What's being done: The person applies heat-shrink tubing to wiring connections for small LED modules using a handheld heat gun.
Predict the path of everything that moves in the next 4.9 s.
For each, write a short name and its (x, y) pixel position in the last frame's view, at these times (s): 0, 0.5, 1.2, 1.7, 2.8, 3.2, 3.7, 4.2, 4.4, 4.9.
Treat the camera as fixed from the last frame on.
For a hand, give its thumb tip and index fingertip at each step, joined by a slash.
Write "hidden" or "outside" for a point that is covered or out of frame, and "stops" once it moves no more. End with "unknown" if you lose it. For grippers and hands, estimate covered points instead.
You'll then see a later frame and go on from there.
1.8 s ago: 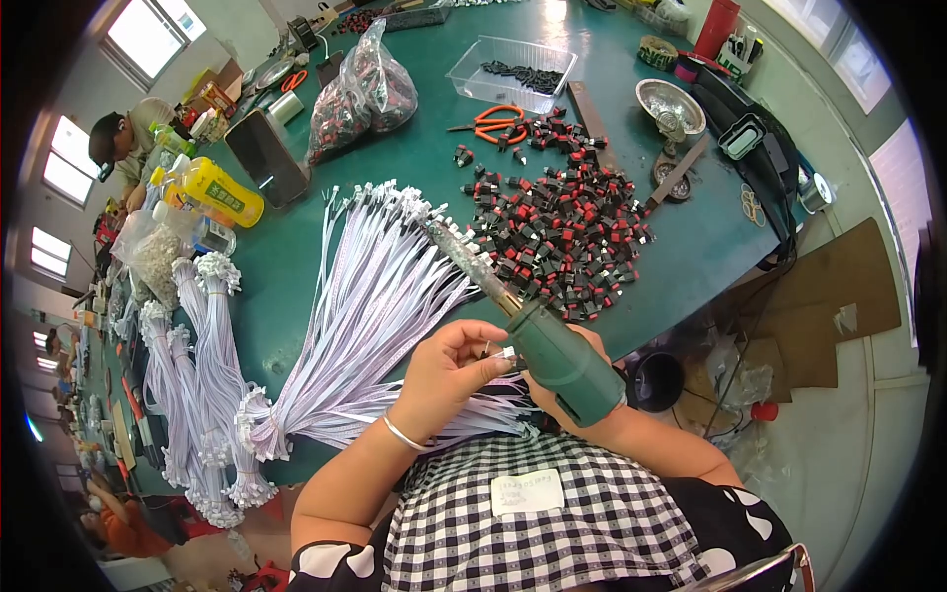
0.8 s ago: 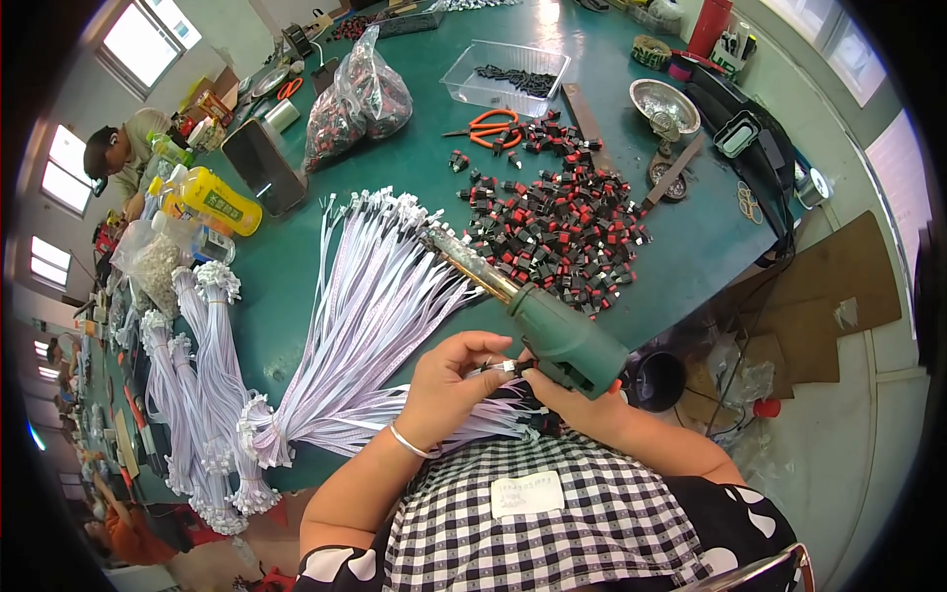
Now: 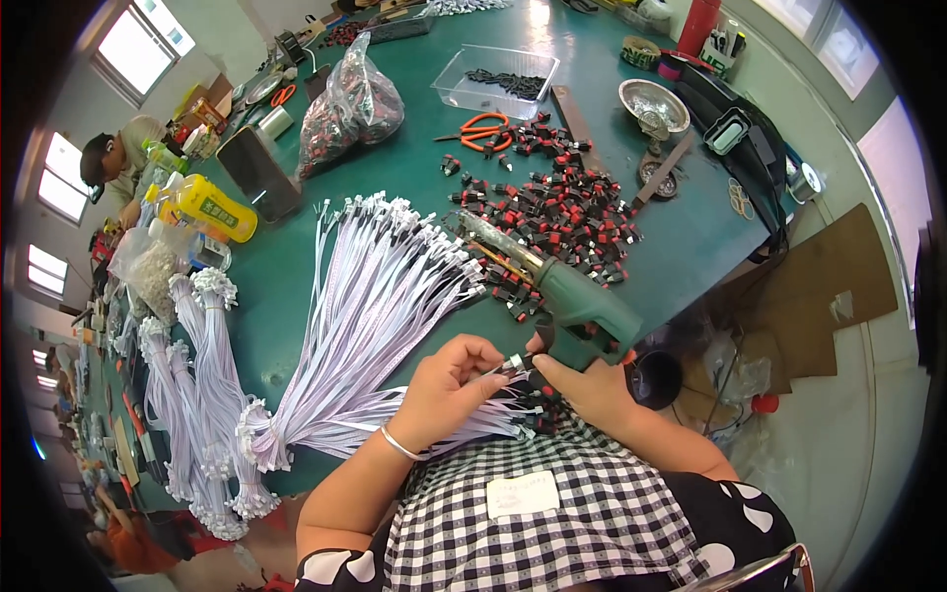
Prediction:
green soldering gun: (574, 299) (561, 296) (554, 313) (652, 407) (628, 421) (599, 333) (593, 335) (585, 351) (585, 352) (655, 303)
white wire with connector: (507, 364) (513, 363) (512, 361) (507, 342) (501, 335) (514, 362) (523, 376) (525, 374) (522, 371) (520, 366)
small black and red switch: (528, 361) hidden hidden (525, 342) (518, 330) (535, 363) (546, 370) (543, 368) (542, 365) (541, 350)
left hand: (502, 381)/(496, 359) (509, 384)/(505, 374) (506, 384)/(503, 376) (507, 362)/(500, 359) (502, 349)/(492, 348) (511, 386)/(506, 379) (510, 396)/(503, 382) (515, 390)/(509, 382) (510, 390)/(506, 381) (533, 419)/(525, 404)
right hand: (541, 360)/(537, 344) (538, 357)/(539, 343) (530, 364)/(533, 341) (615, 411)/(624, 377) (598, 424)/(602, 403) (550, 379)/(550, 355) (551, 385)/(551, 366) (546, 392)/(547, 364) (545, 394)/(546, 362) (609, 341)/(612, 302)

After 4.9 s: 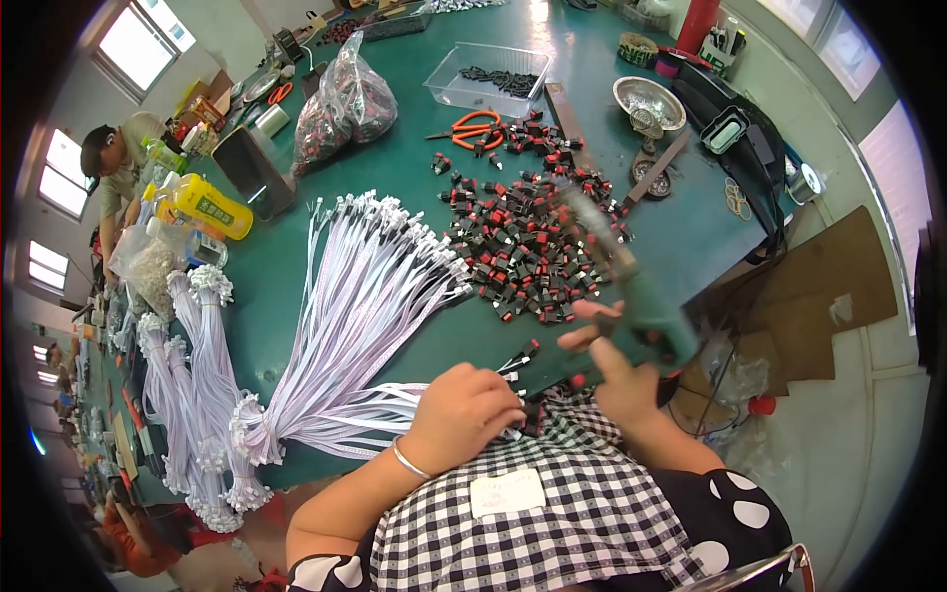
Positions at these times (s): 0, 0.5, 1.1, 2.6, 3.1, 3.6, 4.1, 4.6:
green soldering gun: (645, 303) (691, 285) (618, 305) (571, 299) (570, 294) (559, 292) (557, 294) (627, 383)
white wire with connector: hidden hidden hidden (493, 367) (495, 373) (484, 370) (489, 368) (471, 343)
left hand: (519, 418)/(511, 403) (536, 232)/(541, 219) (518, 364)/(526, 345) (485, 376)/(489, 368) (492, 381)/(491, 373) (488, 377)/(486, 372) (494, 378)/(487, 372) (480, 347)/(472, 350)
right hand: (596, 342)/(601, 302) (637, 321)/(652, 275) (566, 357)/(574, 316) (532, 374)/(534, 318) (534, 369)/(534, 319) (528, 367)/(532, 320) (525, 366)/(529, 322) (584, 374)/(595, 339)

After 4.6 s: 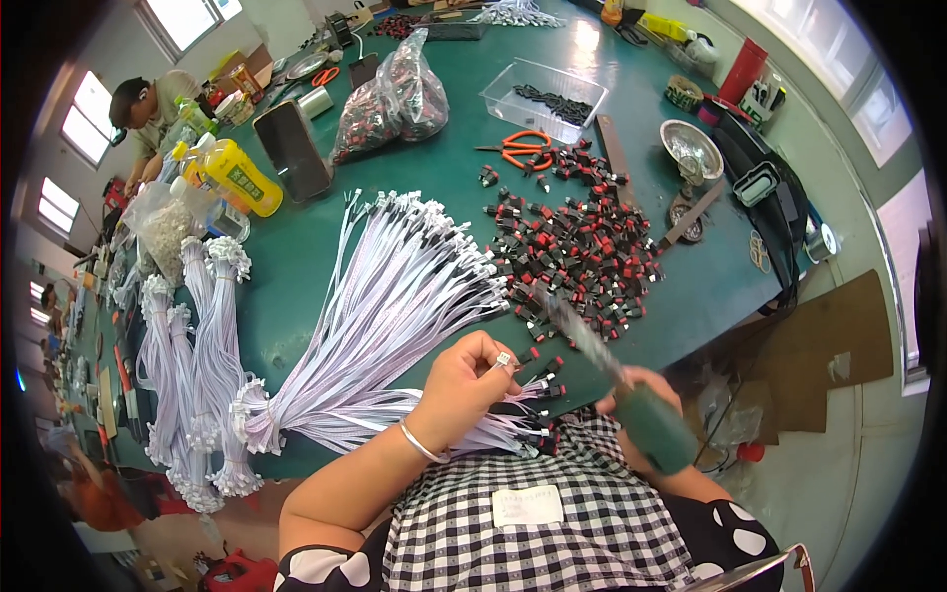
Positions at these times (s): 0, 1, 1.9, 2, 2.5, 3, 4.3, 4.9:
green soldering gun: (642, 414) (630, 442) (582, 336) (582, 322) (584, 316) (578, 326) (563, 353) (586, 320)
white wire with connector: (502, 360) (507, 351) (510, 383) (512, 381) (511, 372) (510, 382) (499, 381) (512, 375)
left hand: (511, 365)/(502, 367) (515, 356)/(507, 360) (513, 395)/(507, 378) (519, 401)/(510, 371) (500, 378)/(499, 365) (509, 392)/(505, 378) (504, 387)/(502, 377) (501, 384)/(508, 367)
right hand: (602, 402)/(617, 369) (598, 458)/(611, 424) (536, 387)/(537, 364) (540, 378)/(538, 356) (544, 372)/(539, 360) (538, 378)/(542, 359) (521, 403)/(533, 361) (545, 375)/(543, 359)

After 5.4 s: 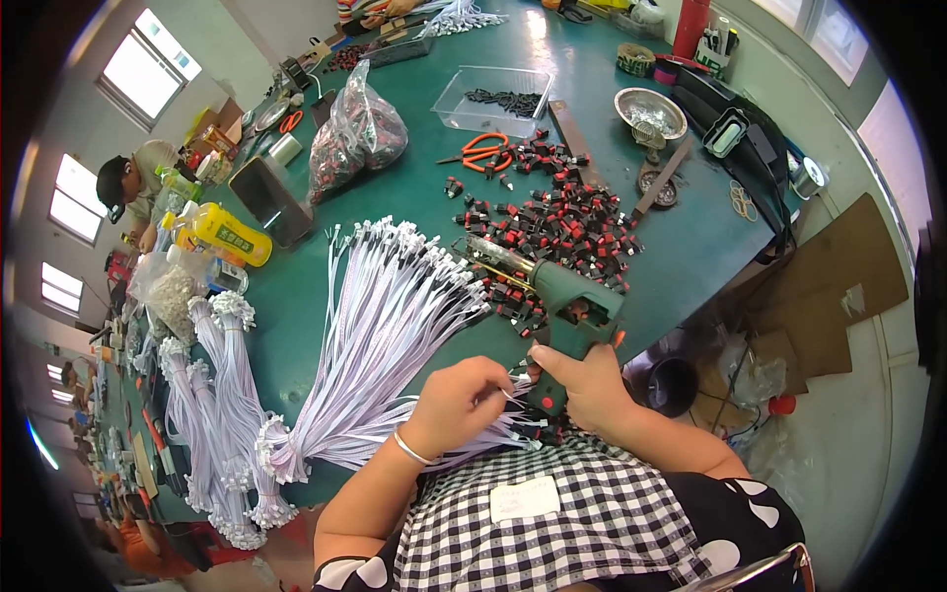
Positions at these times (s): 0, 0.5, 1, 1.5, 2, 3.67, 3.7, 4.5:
green soldering gun: (565, 290) (560, 292) (560, 303) (561, 303) (556, 307) (630, 417) (630, 417) (583, 316)
white wire with connector: (516, 379) (518, 374) (511, 363) (513, 367) (513, 368) (493, 338) (493, 338) (521, 366)
small black and red switch: hidden hidden hidden hidden hidden (512, 343) (512, 344) (540, 369)
left hand: (501, 394)/(507, 382) (497, 374)/(506, 368) (502, 379)/(499, 368) (502, 388)/(504, 387) (504, 390)/(503, 389) (497, 350)/(497, 354) (497, 350)/(497, 354) (516, 388)/(515, 384)
right hand: (537, 348)/(535, 350) (537, 349)/(535, 349) (526, 361)/(530, 359) (531, 362)/(535, 357) (530, 364)/(535, 358) (605, 427)/(609, 411) (605, 425)/(610, 411) (548, 376)/(545, 355)

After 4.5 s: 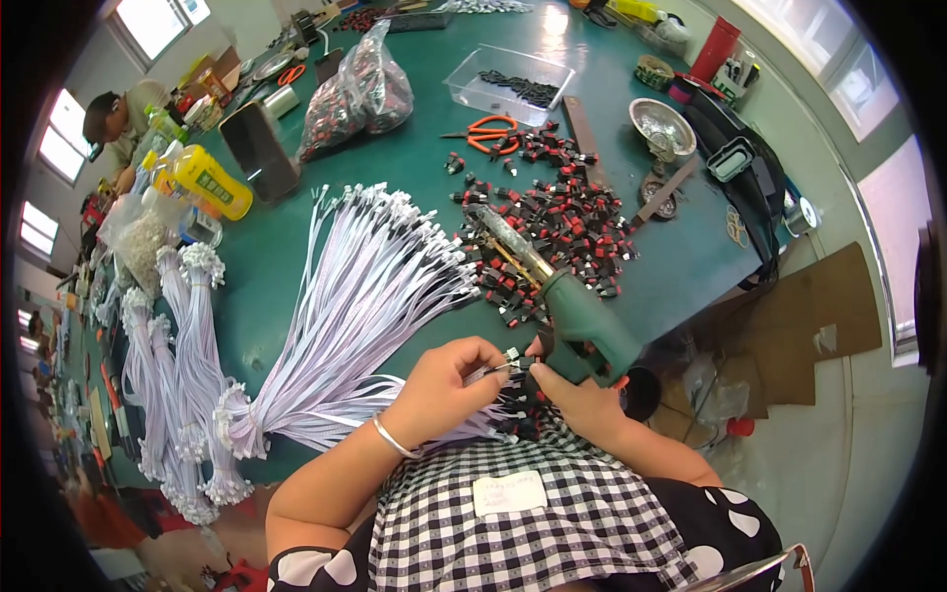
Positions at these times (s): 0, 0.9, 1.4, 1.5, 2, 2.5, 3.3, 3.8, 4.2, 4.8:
green soldering gun: (579, 314) (590, 324) (582, 331) (581, 332) (671, 318) (654, 311) (639, 290) (639, 289) (646, 291) (656, 296)
fanned bundle of white wires: (349, 318) (349, 318) (349, 318) (349, 318) (349, 337) (336, 361) (329, 380) (349, 365) (362, 378) (331, 445)
left hand: (502, 379)/(499, 375) (491, 383)/(491, 369) (511, 384)/(505, 374) (507, 386)/(505, 374) (483, 400)/(474, 356) (457, 464)/(442, 426) (400, 454)/(404, 447) (428, 407)/(419, 397) (487, 408)/(447, 405) (285, 550)/(312, 511)
right hand: (535, 371)/(534, 348) (543, 377)/(543, 359) (537, 385)/(538, 361) (536, 386)/(537, 361) (627, 366)/(636, 325) (615, 359)/(619, 314) (617, 334)/(612, 296) (617, 335)/(611, 300) (620, 335)/(618, 298) (627, 332)/(629, 296)

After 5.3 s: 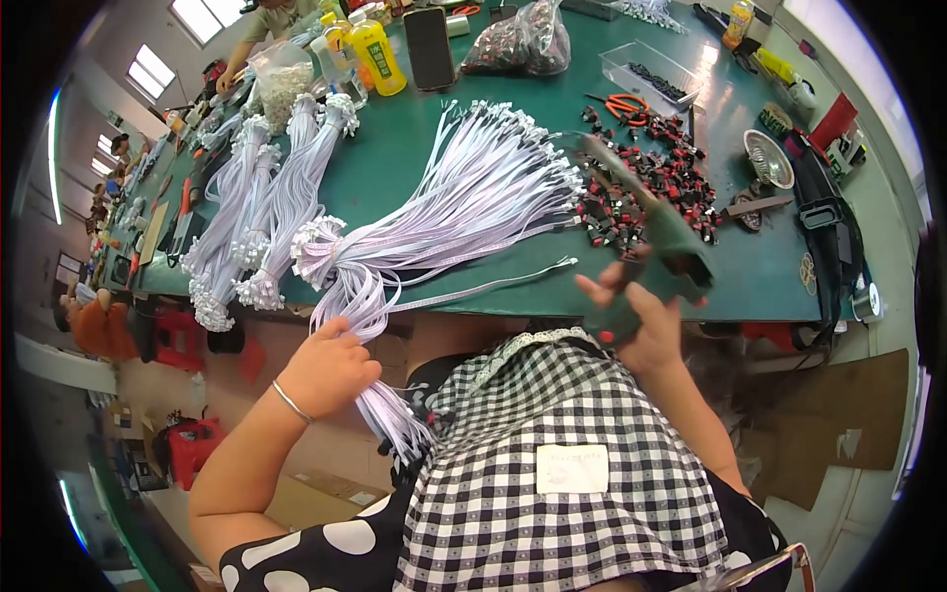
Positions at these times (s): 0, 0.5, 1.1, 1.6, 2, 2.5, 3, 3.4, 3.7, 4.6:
green soldering gun: (669, 246) (598, 214) (615, 230) (718, 299) (644, 273) (754, 240) (671, 243) (677, 263) (671, 258) (683, 287)
fanned bundle of white wires: (407, 244) (382, 255) (487, 211) stops
white wire with connector: (550, 268) (550, 268) (535, 286) (602, 323) (601, 325) (576, 317) (573, 355) (554, 331) (567, 330) (554, 355)
small black and red switch: hidden hidden hidden hidden hidden (697, 277) (648, 284) (607, 289) (609, 289) (631, 299)
left hand: (360, 377)/(355, 380) (329, 361)/(324, 365) (481, 306)/(485, 270) (580, 297)/(582, 279) (579, 280)/(579, 271) (576, 287)/(593, 281) (609, 324)/(629, 286) (597, 304)/(608, 278) (602, 287)/(613, 272) (593, 317)/(593, 308)
right hand: (632, 286)/(635, 248) (572, 257)/(572, 226) (577, 265)/(584, 235) (709, 294)/(727, 272) (678, 274)/(671, 252) (709, 289)/(718, 242) (626, 295)/(628, 249) (625, 297)/(626, 263) (620, 292)/(625, 268) (638, 307)/(642, 288)

